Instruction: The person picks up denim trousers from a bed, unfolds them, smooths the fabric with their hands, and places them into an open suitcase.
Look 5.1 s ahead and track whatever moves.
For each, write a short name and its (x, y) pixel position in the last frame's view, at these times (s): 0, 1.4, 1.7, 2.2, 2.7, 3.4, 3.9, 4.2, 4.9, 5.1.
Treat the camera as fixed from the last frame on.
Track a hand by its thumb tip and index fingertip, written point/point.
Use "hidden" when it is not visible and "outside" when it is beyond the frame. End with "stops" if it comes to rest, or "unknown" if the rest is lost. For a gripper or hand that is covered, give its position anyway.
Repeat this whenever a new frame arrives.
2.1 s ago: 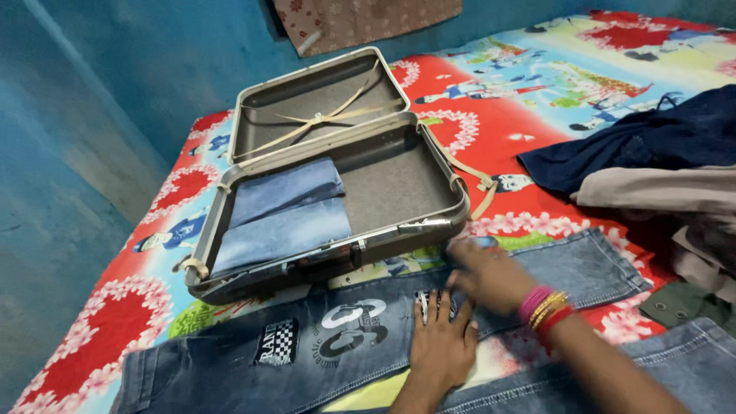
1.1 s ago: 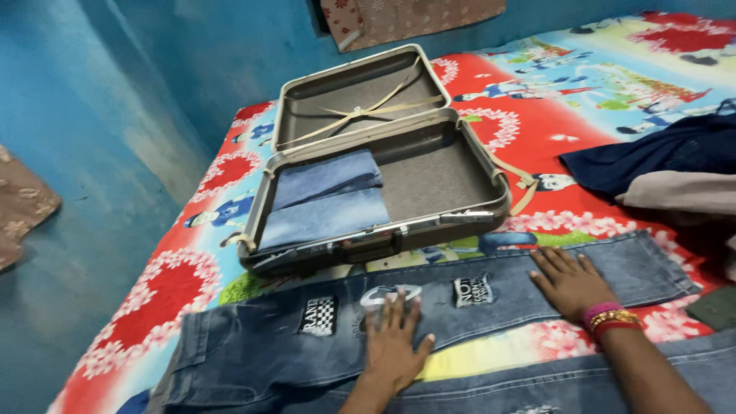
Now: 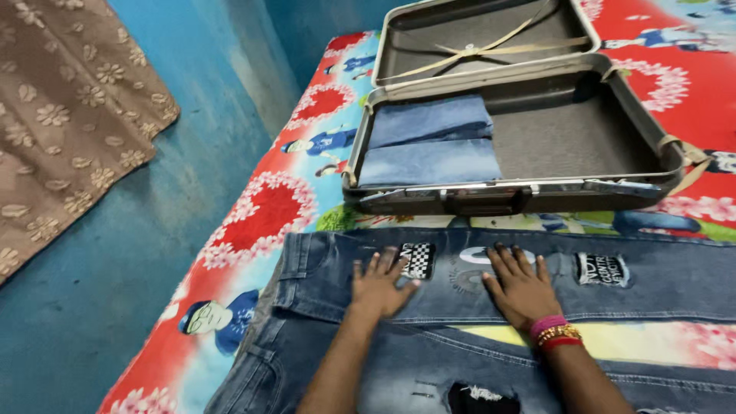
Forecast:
blue denim jeans with patches and orange label: (454, 293) (454, 293) (454, 293) (493, 365) (485, 356) (485, 357) (481, 353) (481, 345) (479, 297) (521, 309)
left hand: (419, 288)/(406, 260) outside outside outside outside outside outside (655, 396)/(645, 370) (600, 288)/(607, 280) (583, 267)/(592, 260)
right hand: (487, 281)/(492, 251) outside/(719, 401) outside outside outside outside outside outside outside outside

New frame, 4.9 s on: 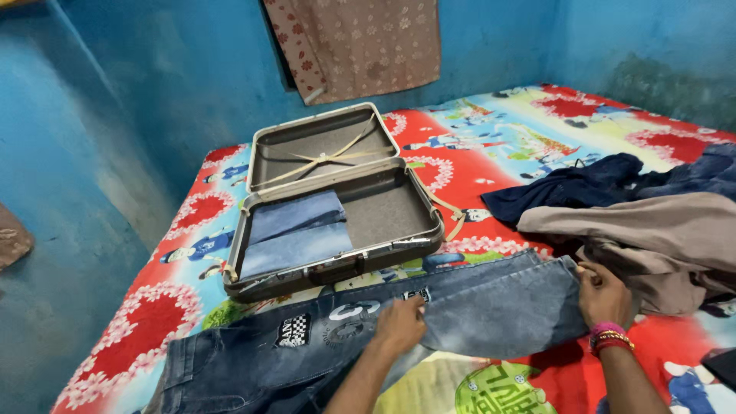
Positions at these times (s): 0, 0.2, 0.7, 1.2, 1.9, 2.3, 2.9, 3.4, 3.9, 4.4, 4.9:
blue denim jeans with patches and orange label: (362, 356) (399, 352) (392, 335) (350, 333) (351, 332) (340, 346) (389, 344) (370, 344) (358, 334) (337, 325) (336, 328)
left hand: (417, 316)/(422, 309) (409, 305)/(415, 298) (406, 289)/(416, 280) (415, 285)/(419, 272) (413, 287)/(424, 274) (415, 302)/(418, 281) (306, 353)/(305, 345) outside/(182, 409) outside (156, 375)/(138, 371) (150, 405)/outside
right hand: (581, 270)/(583, 266) (559, 268)/(564, 266) (542, 267)/(549, 263) (542, 269)/(549, 262) (562, 288)/(566, 281) (564, 297)/(568, 287) (413, 323)/(408, 314) (293, 358)/(276, 342) (274, 333)/(273, 322) (275, 328)/(266, 311) (255, 371)/(252, 360)

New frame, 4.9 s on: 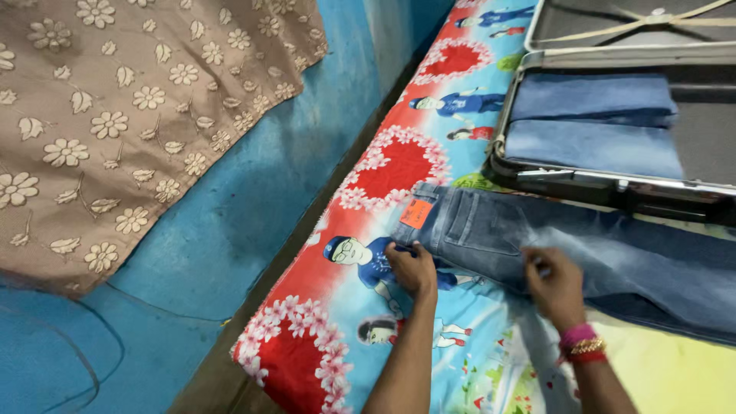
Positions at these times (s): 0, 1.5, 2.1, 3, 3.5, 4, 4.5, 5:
blue denim jeans with patches and orange label: (627, 262) (699, 307) (680, 334) (680, 321) (655, 317) (646, 309) (676, 330) (676, 330)
left hand: (415, 237)/(390, 239) (433, 252)/(439, 246) (412, 306)/(401, 294) (650, 398)/(656, 386) (694, 400)/(708, 389) outside (624, 317)/(658, 300) (592, 311)/(582, 275)
right hand: (528, 262)/(528, 250) (539, 309)/(566, 309) (515, 376)/(552, 358) outside outside outside outside (593, 314)/(604, 276)

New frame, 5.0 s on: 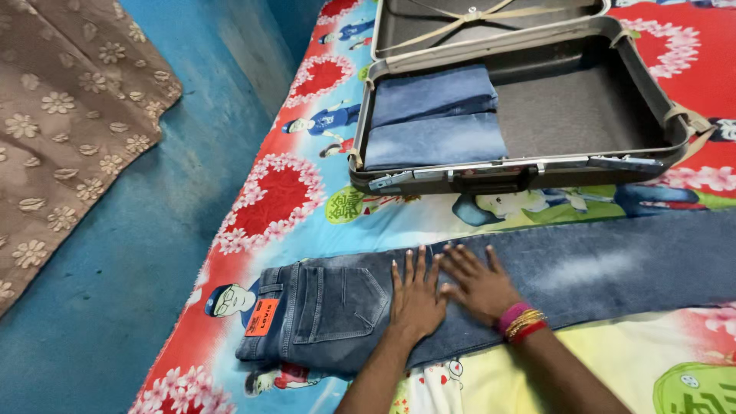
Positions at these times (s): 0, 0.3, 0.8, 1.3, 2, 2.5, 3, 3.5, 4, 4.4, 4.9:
left hand: (446, 287)/(435, 256) (447, 286)/(437, 253) (449, 288)/(435, 253) (452, 283)/(434, 249) (455, 284)/(437, 250) (459, 282)/(441, 251) (456, 283)/(439, 252) (453, 292)/(439, 258) (456, 289)/(441, 255) (524, 283)/(507, 248) (526, 280)/(509, 244)
right hand: (442, 291)/(439, 255) (544, 256)/(550, 225) (538, 253)/(546, 225) (550, 254)/(556, 224) (550, 252)/(559, 222) (552, 250)/(559, 219) (554, 253)/(569, 215) (464, 297)/(457, 265) (528, 274)/(531, 237) (532, 273)/(536, 237) (615, 260)/(619, 225)

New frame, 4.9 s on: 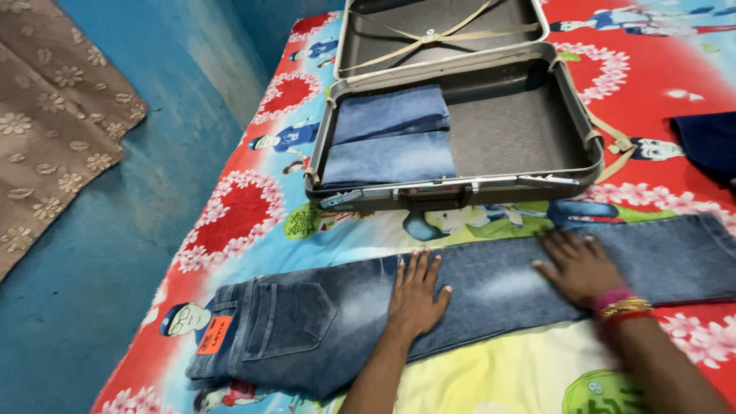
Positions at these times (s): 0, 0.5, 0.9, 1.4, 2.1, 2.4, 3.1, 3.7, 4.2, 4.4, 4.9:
left hand: (449, 290)/(436, 257) (547, 249)/(536, 227) (547, 250)/(537, 225) (541, 252)/(529, 225) (550, 257)/(546, 226) (548, 257)/(543, 225) (549, 256)/(538, 221) (553, 261)/(542, 224) (642, 270)/(624, 235) (678, 288)/(664, 244) (563, 289)/(541, 250)
right hand: (533, 267)/(537, 234) (556, 257)/(562, 226) (552, 250)/(558, 216) (620, 237)/(628, 204) (657, 230)/(663, 201) (574, 271)/(570, 233) (574, 248)/(581, 218) (655, 237)/(675, 203) (658, 235)/(676, 204) (662, 236)/(679, 204) (653, 231)/(670, 201)

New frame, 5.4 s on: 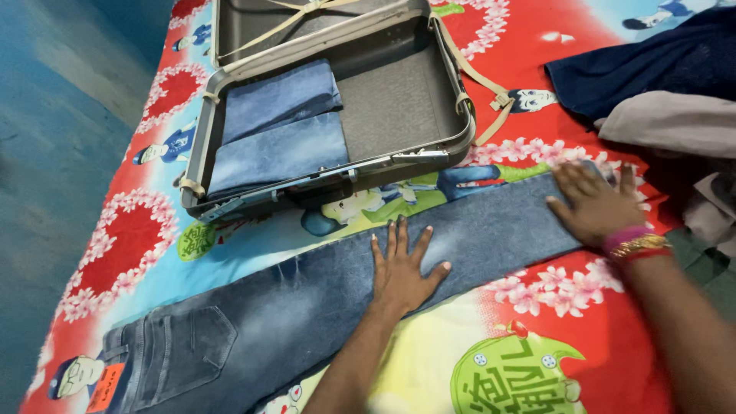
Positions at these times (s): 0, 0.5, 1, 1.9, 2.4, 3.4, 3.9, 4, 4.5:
left hand: (449, 268)/(429, 229) (412, 280)/(397, 247) (347, 294)/(325, 261) (415, 280)/(404, 244) (416, 280)/(417, 244) (304, 364)/(288, 325) (284, 365)/(269, 332) (274, 365)/(258, 329) (292, 317)/(274, 282)
right hand: (538, 205)/(550, 169) (556, 207)/(561, 170) (339, 293)/(336, 257) (479, 231)/(482, 196) (494, 258)/(485, 216) (420, 285)/(415, 253) (301, 356)/(293, 318) (361, 322)/(361, 283) (299, 311)/(294, 278)

